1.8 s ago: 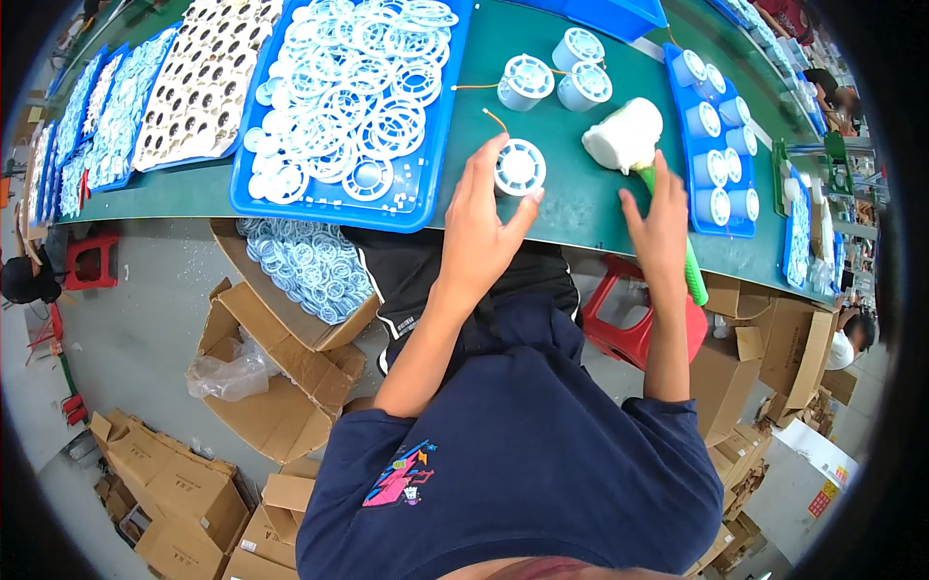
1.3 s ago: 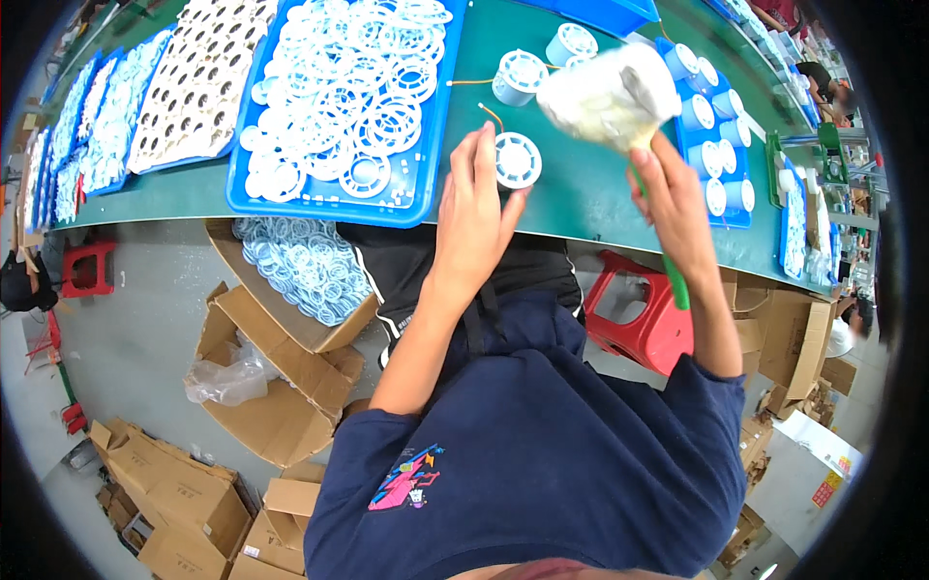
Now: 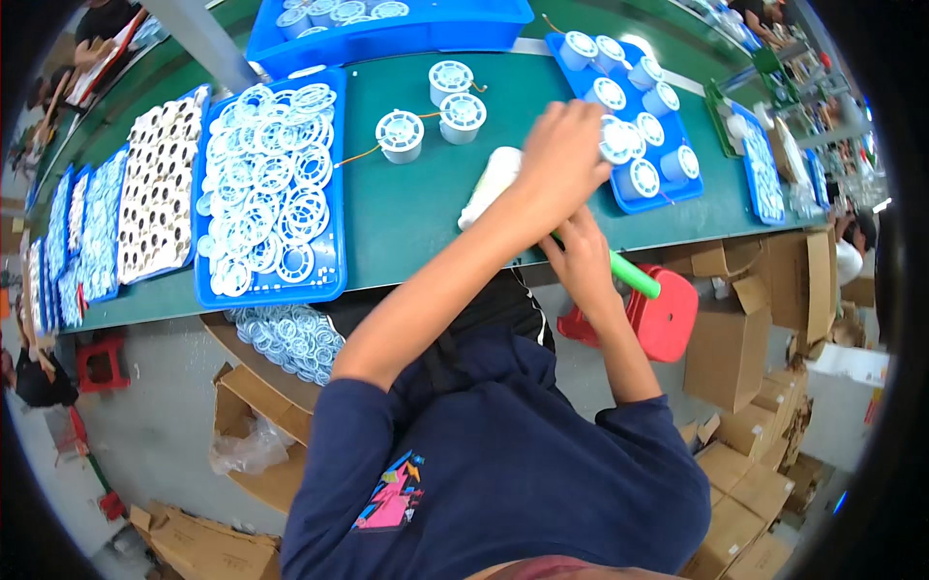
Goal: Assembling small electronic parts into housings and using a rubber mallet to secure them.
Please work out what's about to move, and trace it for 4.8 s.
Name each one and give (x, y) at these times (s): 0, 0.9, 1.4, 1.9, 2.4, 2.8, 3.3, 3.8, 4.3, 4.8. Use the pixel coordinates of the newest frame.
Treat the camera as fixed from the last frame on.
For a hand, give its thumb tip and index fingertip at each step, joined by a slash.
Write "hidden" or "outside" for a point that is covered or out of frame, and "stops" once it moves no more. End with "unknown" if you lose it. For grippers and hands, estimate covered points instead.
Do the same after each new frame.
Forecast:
light blue cylindrical housing with wire: (399, 135) (399, 135) (418, 168) (392, 207) stops
blue tray of small round discs: (102, 225) (102, 225) (102, 225) (102, 225) (111, 219) (110, 237) (103, 287) (105, 344) (138, 352) (182, 345)
pile of light blue plastic rings: (274, 174) (274, 174) (274, 174) (274, 174) (274, 174) (274, 174) (274, 174) (279, 147) (282, 107) (223, 151)
left hand: (604, 165)/(603, 120) (456, 183)/(407, 143) (461, 169)/(423, 136) (296, 333)/(304, 332) (121, 273)/(125, 274) (122, 293)/(118, 289) (117, 347)/(112, 343) (138, 430)/(129, 420) (163, 451)/(152, 441) (182, 432)/(171, 420)
right hand: (539, 233)/(540, 208) (407, 210)/(383, 196) (252, 251)/(227, 239) (271, 266)/(246, 245) (264, 259)/(249, 234) (268, 264)/(257, 238) (261, 252)/(251, 228) (250, 264)/(236, 249) (263, 185)/(250, 171) (229, 296)/(194, 258)

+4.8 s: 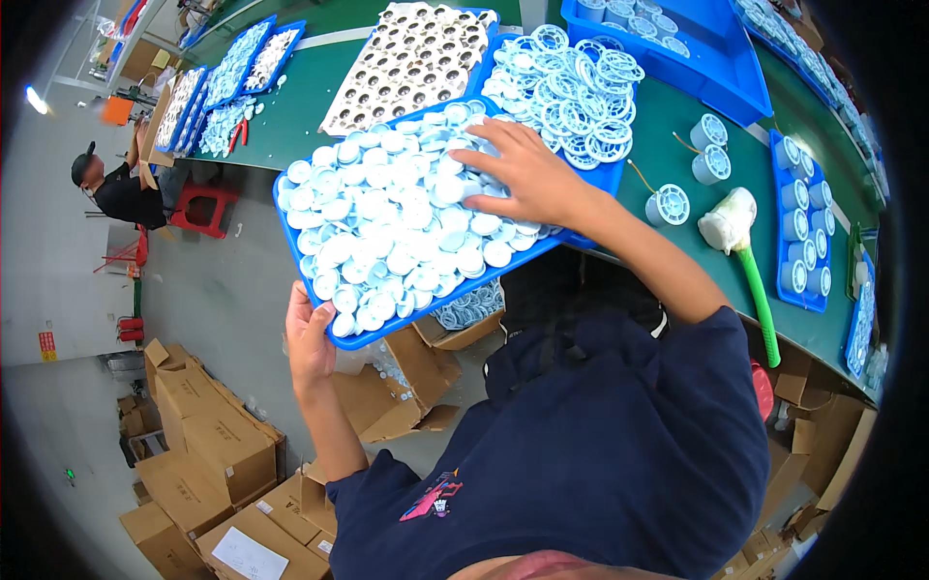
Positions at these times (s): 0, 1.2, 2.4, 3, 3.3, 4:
right hand: (472, 201)/(455, 150) (476, 176)/(452, 140) (542, 142)/(531, 110) (532, 150)/(528, 128) (495, 199)/(490, 151) (536, 139)/(536, 116)

